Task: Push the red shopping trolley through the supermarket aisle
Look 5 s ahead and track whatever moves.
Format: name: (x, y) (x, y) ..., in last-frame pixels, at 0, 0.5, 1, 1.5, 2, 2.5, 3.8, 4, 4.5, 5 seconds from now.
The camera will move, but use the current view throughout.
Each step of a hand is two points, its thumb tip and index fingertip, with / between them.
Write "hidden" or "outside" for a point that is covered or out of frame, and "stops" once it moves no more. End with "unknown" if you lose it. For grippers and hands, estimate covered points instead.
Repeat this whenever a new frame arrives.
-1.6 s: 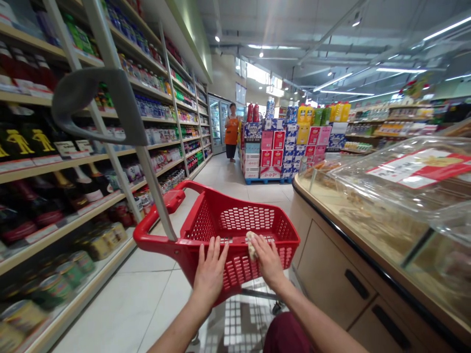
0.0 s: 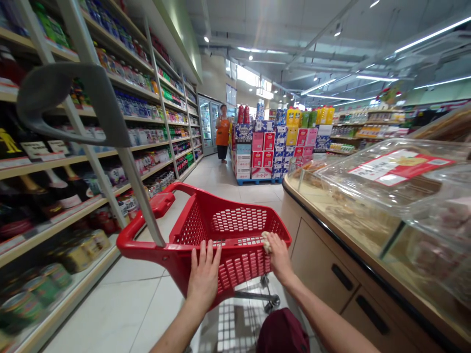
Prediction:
red shopping trolley: (212, 241) (216, 242) (218, 247) (222, 250) (217, 254) (222, 252) (222, 251) (221, 246) (219, 245) (217, 243)
small whitish cleaning cloth: (266, 241) (246, 245) (243, 245) (183, 251) (142, 224) (165, 254) (202, 272) (212, 249) (242, 258) (260, 257)
left hand: (215, 268)/(219, 246) (210, 270)/(216, 246) (176, 270)/(180, 246) (142, 276)/(151, 245) (137, 280)/(151, 245) (137, 282)/(150, 246) (165, 278)/(170, 248) (182, 272)/(192, 245) (204, 267)/(210, 243) (223, 268)/(228, 245)
right hand: (278, 249)/(268, 235) (262, 252)/(251, 238) (246, 253)/(236, 240) (187, 255)/(177, 247) (159, 226)/(135, 224) (177, 276)/(161, 271) (209, 281)/(196, 274) (221, 275)/(211, 265) (250, 271)/(240, 261) (266, 270)/(257, 259)

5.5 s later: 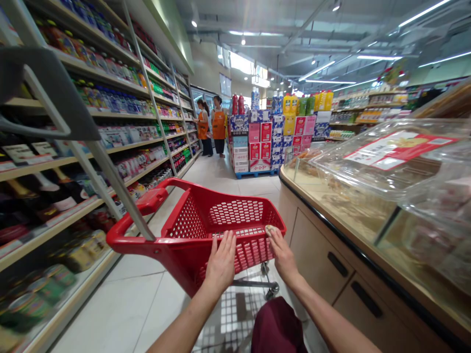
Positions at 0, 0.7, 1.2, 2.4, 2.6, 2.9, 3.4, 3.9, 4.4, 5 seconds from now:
small whitish cleaning cloth: (269, 231) (282, 236) (269, 229) (263, 228) (263, 226) (274, 225) (270, 227) (261, 232) (247, 232) (270, 231)
left hand: (230, 261)/(234, 239) (229, 259)/(232, 238) (208, 266)/(212, 240) (214, 262)/(215, 239) stops
right hand: (275, 255)/(269, 242) (285, 253)/(281, 238) (269, 240)/(264, 225) (265, 235)/(261, 223) (261, 238)/(261, 224) (271, 233)/(265, 224) (273, 231)/(269, 222) (265, 236)/(258, 227) (260, 238)/(252, 229) (276, 233)/(269, 222)

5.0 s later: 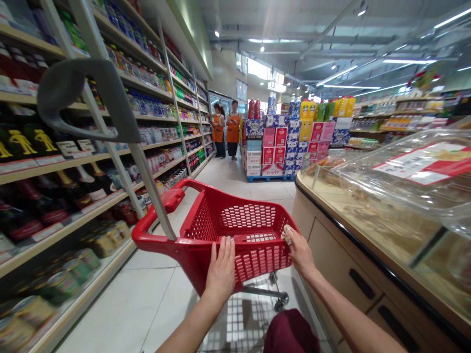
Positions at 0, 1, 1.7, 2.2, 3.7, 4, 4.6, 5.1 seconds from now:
red shopping trolley: (222, 235) (224, 236) (224, 236) (224, 236) (235, 238) (234, 240) (232, 240) (234, 236)
small whitish cleaning cloth: (286, 235) (270, 237) (272, 236) (257, 234) (200, 233) (213, 283) (239, 236) (260, 258)
left hand: (233, 264)/(233, 240) (233, 264)/(234, 241) (235, 265)/(235, 241) (229, 265)/(231, 241) (173, 260)/(172, 231) (173, 260)/(173, 231) (196, 264)/(196, 238) (224, 256)/(230, 234)
right hand: (293, 238)/(286, 226) (285, 245)/(275, 233) (282, 243)/(273, 232) (273, 246)/(262, 235) (206, 252)/(192, 243) (214, 279)/(202, 278) (245, 260)/(235, 253) (267, 258)/(255, 252)

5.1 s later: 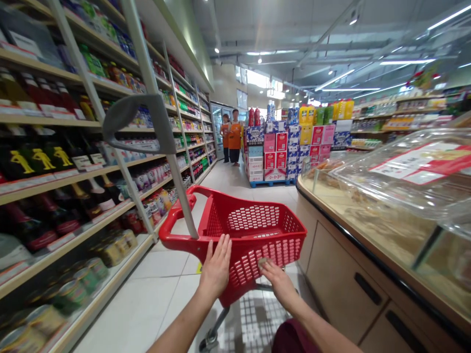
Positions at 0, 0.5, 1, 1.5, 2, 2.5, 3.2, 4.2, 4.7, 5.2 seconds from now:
small whitish cleaning cloth: (263, 264) (279, 236) (290, 244) (304, 247) (287, 231) (265, 261) (234, 250) (245, 221) (216, 228) (238, 231)
left hand: (226, 262)/(231, 240) (237, 262)/(244, 241) (257, 261)/(262, 242) (269, 266)/(274, 246) (255, 269)/(260, 248) (237, 280)/(243, 256) (205, 286)/(208, 260) (181, 257)/(184, 233) (209, 251)/(213, 230) (219, 259)/(219, 235)
right hand: (270, 263)/(257, 258) (285, 257)/(275, 247) (294, 256)/(285, 247) (307, 258)/(296, 249) (293, 257)/(284, 245) (270, 265)/(258, 255) (242, 265)/(229, 258) (242, 227)/(235, 218) (219, 244)/(212, 232) (250, 239)/(239, 231)

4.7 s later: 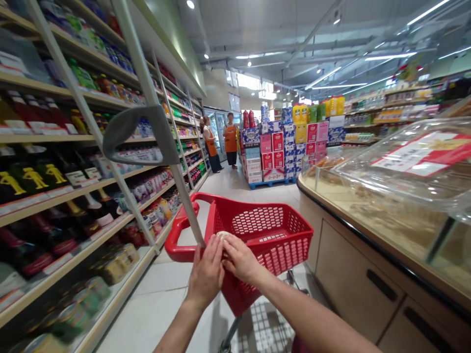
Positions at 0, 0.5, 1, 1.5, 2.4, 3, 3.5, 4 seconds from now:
small whitish cleaning cloth: (222, 237) (245, 238) (260, 243) (281, 239) (273, 240) (282, 236) (263, 240) (279, 237)
left hand: (217, 262)/(219, 239) (228, 269)/(226, 244) (231, 273)/(231, 247) (232, 273)/(228, 247) (232, 275)/(227, 249) (232, 274)/(228, 250) stops
right hand: (227, 253)/(218, 241) (258, 245)/(246, 238) (265, 249)/(256, 238) (292, 245)/(283, 235) (292, 248)/(283, 241) (289, 249)/(279, 238) (281, 252)/(270, 242) (287, 254)/(275, 240)

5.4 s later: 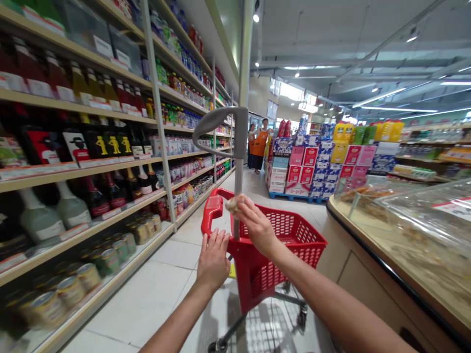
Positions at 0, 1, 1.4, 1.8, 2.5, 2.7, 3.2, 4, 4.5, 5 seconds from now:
red shopping trolley: (263, 246) (265, 247) (264, 247) (263, 247) (261, 244) (260, 242) (263, 237) (265, 244) (260, 243) (253, 239)
small whitish cleaning cloth: (233, 204) (241, 268) (242, 274) (259, 239) (258, 235) (271, 236) (276, 242) (281, 228) (275, 240) (230, 224)
right hand: (246, 225)/(233, 216) (251, 278)/(242, 270) (248, 282)/(239, 274) (272, 252)/(262, 238) (271, 252)/(260, 239) (277, 252)/(268, 238) (282, 254)/(273, 240) (298, 244)/(283, 230) (280, 234)/(278, 215) (287, 242)/(282, 235)

